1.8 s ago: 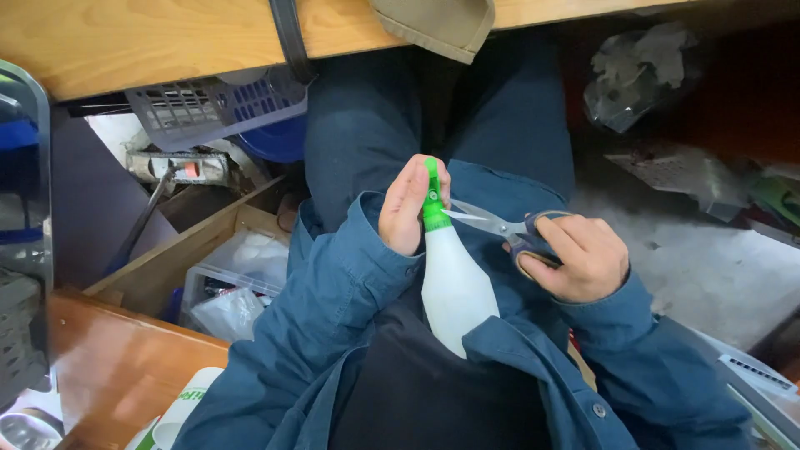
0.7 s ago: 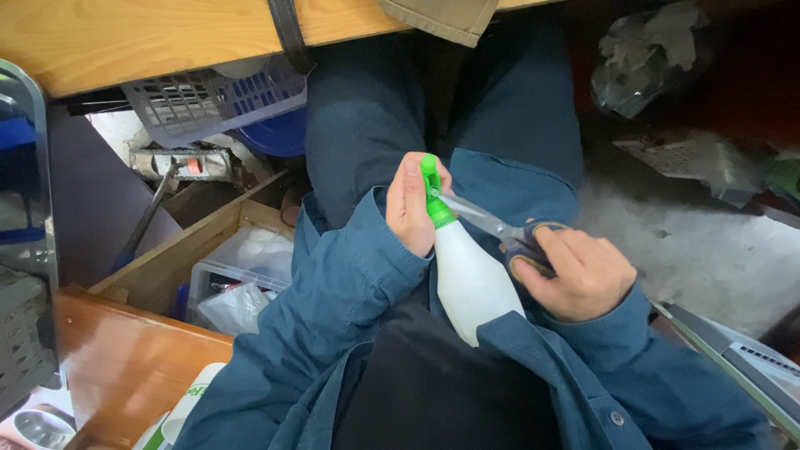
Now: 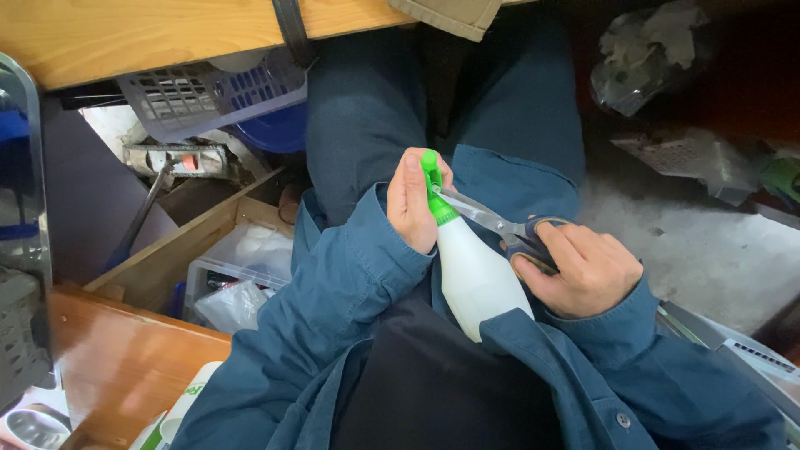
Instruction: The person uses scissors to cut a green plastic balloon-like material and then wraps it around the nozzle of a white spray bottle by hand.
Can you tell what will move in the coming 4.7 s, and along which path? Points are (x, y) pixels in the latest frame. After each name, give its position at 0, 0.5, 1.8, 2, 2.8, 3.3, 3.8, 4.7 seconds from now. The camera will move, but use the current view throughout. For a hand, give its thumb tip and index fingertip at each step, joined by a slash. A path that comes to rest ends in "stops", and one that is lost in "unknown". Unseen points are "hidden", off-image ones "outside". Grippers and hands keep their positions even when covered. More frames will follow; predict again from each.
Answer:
scissors with dark handles: (512, 231) (514, 237) (484, 233) (483, 233) (501, 250) (508, 248) (497, 250) (491, 252)
left hand: (413, 161)/(447, 174) (417, 164)/(452, 180) (411, 161)/(444, 185) (413, 159)/(445, 186) (407, 168)/(446, 201) stops
right hand: (509, 254)/(537, 229) (513, 263)/(546, 245) (468, 254)/(501, 246) (470, 255)/(500, 243) (480, 269)/(517, 263) (487, 271)/(530, 261) (483, 259)/(524, 280) (478, 266)/(515, 275)

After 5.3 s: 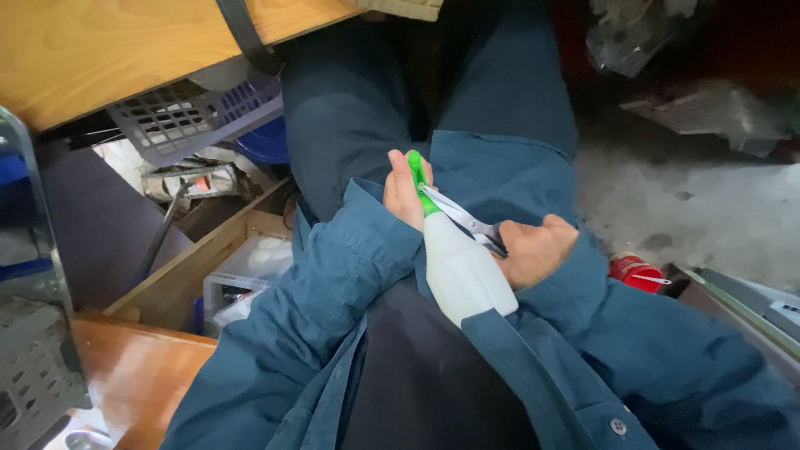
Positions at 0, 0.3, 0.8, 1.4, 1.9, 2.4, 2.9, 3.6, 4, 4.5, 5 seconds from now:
white spray bottle with green head: (456, 255) (452, 253) (453, 249) (454, 249) (450, 241) (441, 230) (456, 233) (459, 239) (460, 239) (454, 208) (420, 57)
scissors with dark handles: (480, 231) (472, 228) (471, 227) (471, 220) (478, 222) outside outside stops
small black and white piston: hidden hidden hidden hidden hidden hidden hidden hidden (416, 164) (503, 103) (649, 105)
small metal spring: hidden hidden hidden hidden hidden hidden hidden hidden (395, 166) (485, 110) (520, 112)
left hand: (386, 153)/(424, 190) (388, 151)/(426, 186) (387, 150)/(424, 188) (381, 151)/(422, 183) (416, 147)/(418, 174) (408, 140)/(412, 172) (382, 138)/(410, 164) (381, 143)/(412, 164) (382, 139)/(413, 161) (388, 86)/(405, 127) unknown
right hand: (469, 224)/(516, 251) (475, 230)/(505, 253) (502, 220)/(518, 240) (470, 231)/(494, 239) (468, 224)/(498, 237) outside outside (407, 172)/(404, 172) (420, 168)/(415, 157) (505, 105)/(505, 97) (667, 107)/(667, 104)

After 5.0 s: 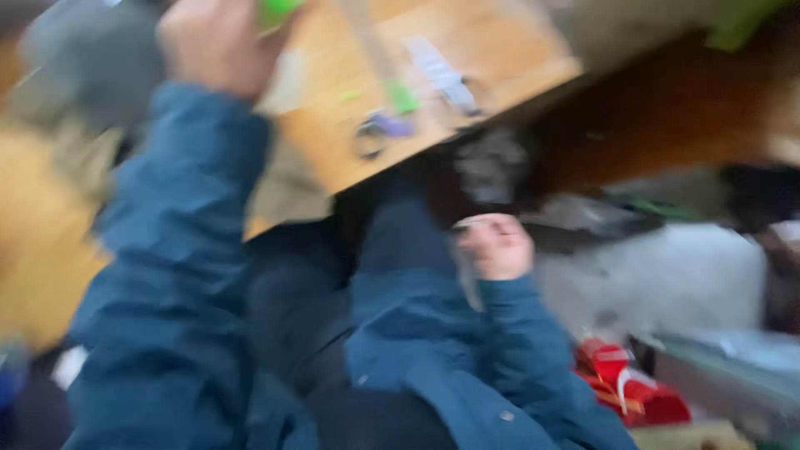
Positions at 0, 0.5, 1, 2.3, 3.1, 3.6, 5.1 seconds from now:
white spray bottle with green head: (289, 239) (232, 119) stops
small black and white piston: (464, 225) (380, 242) (352, 282) (397, 263) (403, 250) (391, 266) (362, 291)
small metal spring: (369, 250) (375, 247) hidden (340, 286) (319, 188) (309, 145) (309, 145)
right hand: (473, 224)/(474, 222) (385, 244)/(387, 231) (359, 284)/(359, 275) (405, 263)/(402, 255) (408, 253)/(406, 242) (392, 267)/(391, 260) (367, 292)/(370, 287)

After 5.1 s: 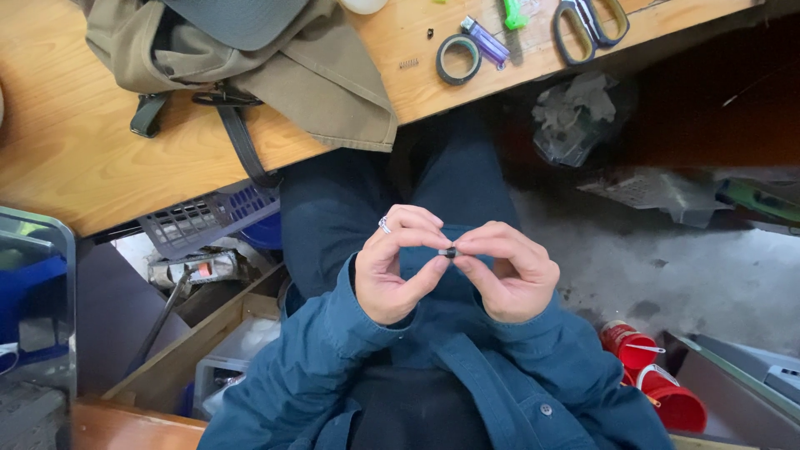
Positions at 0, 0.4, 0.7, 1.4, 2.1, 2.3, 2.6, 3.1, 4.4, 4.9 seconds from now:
small black and white piston: (449, 252) (448, 252) (448, 255) (445, 256) (434, 213) (435, 203) (430, 208) (418, 216) (420, 207) (420, 214)
left hand: (449, 257)/(447, 245) (444, 256)/(445, 244) (445, 259)/(446, 246) (443, 261)/(443, 248) (433, 222)/(434, 202) (431, 213)/(430, 198) (425, 215)/(426, 198) (419, 219)/(421, 201) (415, 227)/(411, 209) (418, 232)/(415, 214)
right hand: (452, 254)/(459, 250) (456, 250)/(460, 258) (458, 253)/(458, 264) (450, 258)/(455, 257) (437, 221)/(433, 231) (433, 212)/(437, 208) (430, 217)/(433, 214) (413, 234)/(417, 230) (426, 216)/(428, 208) (419, 228)/(430, 219)

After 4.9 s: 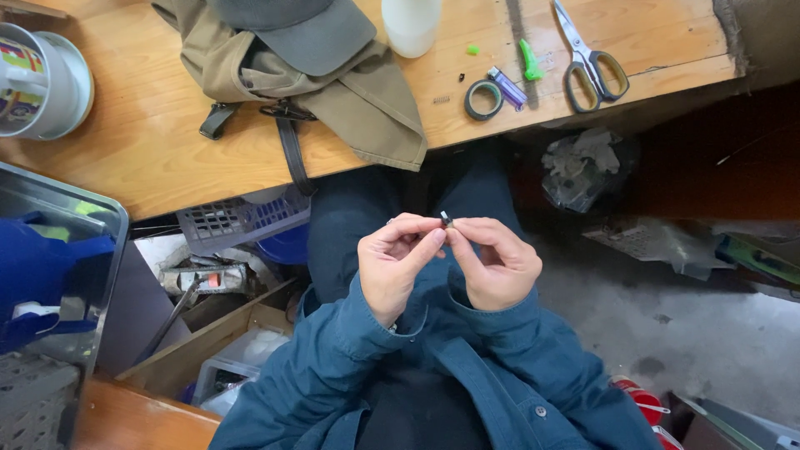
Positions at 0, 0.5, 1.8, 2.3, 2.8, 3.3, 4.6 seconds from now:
left hand: (442, 236)/(440, 221) (438, 237)/(438, 229) (450, 237)/(448, 227) (436, 228)/(437, 226) (440, 239)/(439, 236) (447, 237)/(448, 238) (440, 235)/(439, 236)
right hand: (443, 232)/(453, 224) (437, 235)/(445, 236) (449, 234)/(460, 236) (444, 227)/(445, 240) (442, 232)/(450, 241) stops

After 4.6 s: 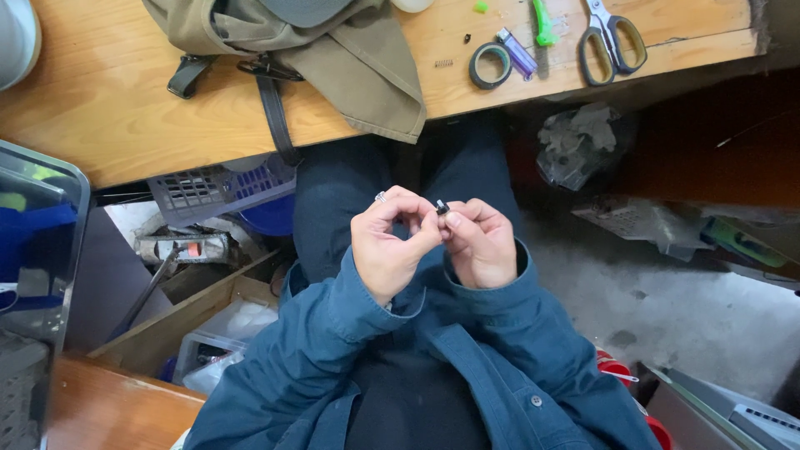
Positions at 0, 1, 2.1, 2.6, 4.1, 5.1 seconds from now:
small black and white piston: (441, 207) (450, 205) (453, 204) (447, 208) (443, 239) (430, 239)
left hand: (439, 215)/(438, 216) (444, 210)/(447, 212) (430, 205)/(433, 208) (428, 191)/(427, 182) (443, 235)/(447, 225) (438, 234)/(430, 234)
right hand: (447, 216)/(453, 222) (454, 214)/(455, 222) (456, 206)/(446, 204) (454, 210)/(447, 201) (450, 237)/(473, 226) (468, 237)/(496, 236)

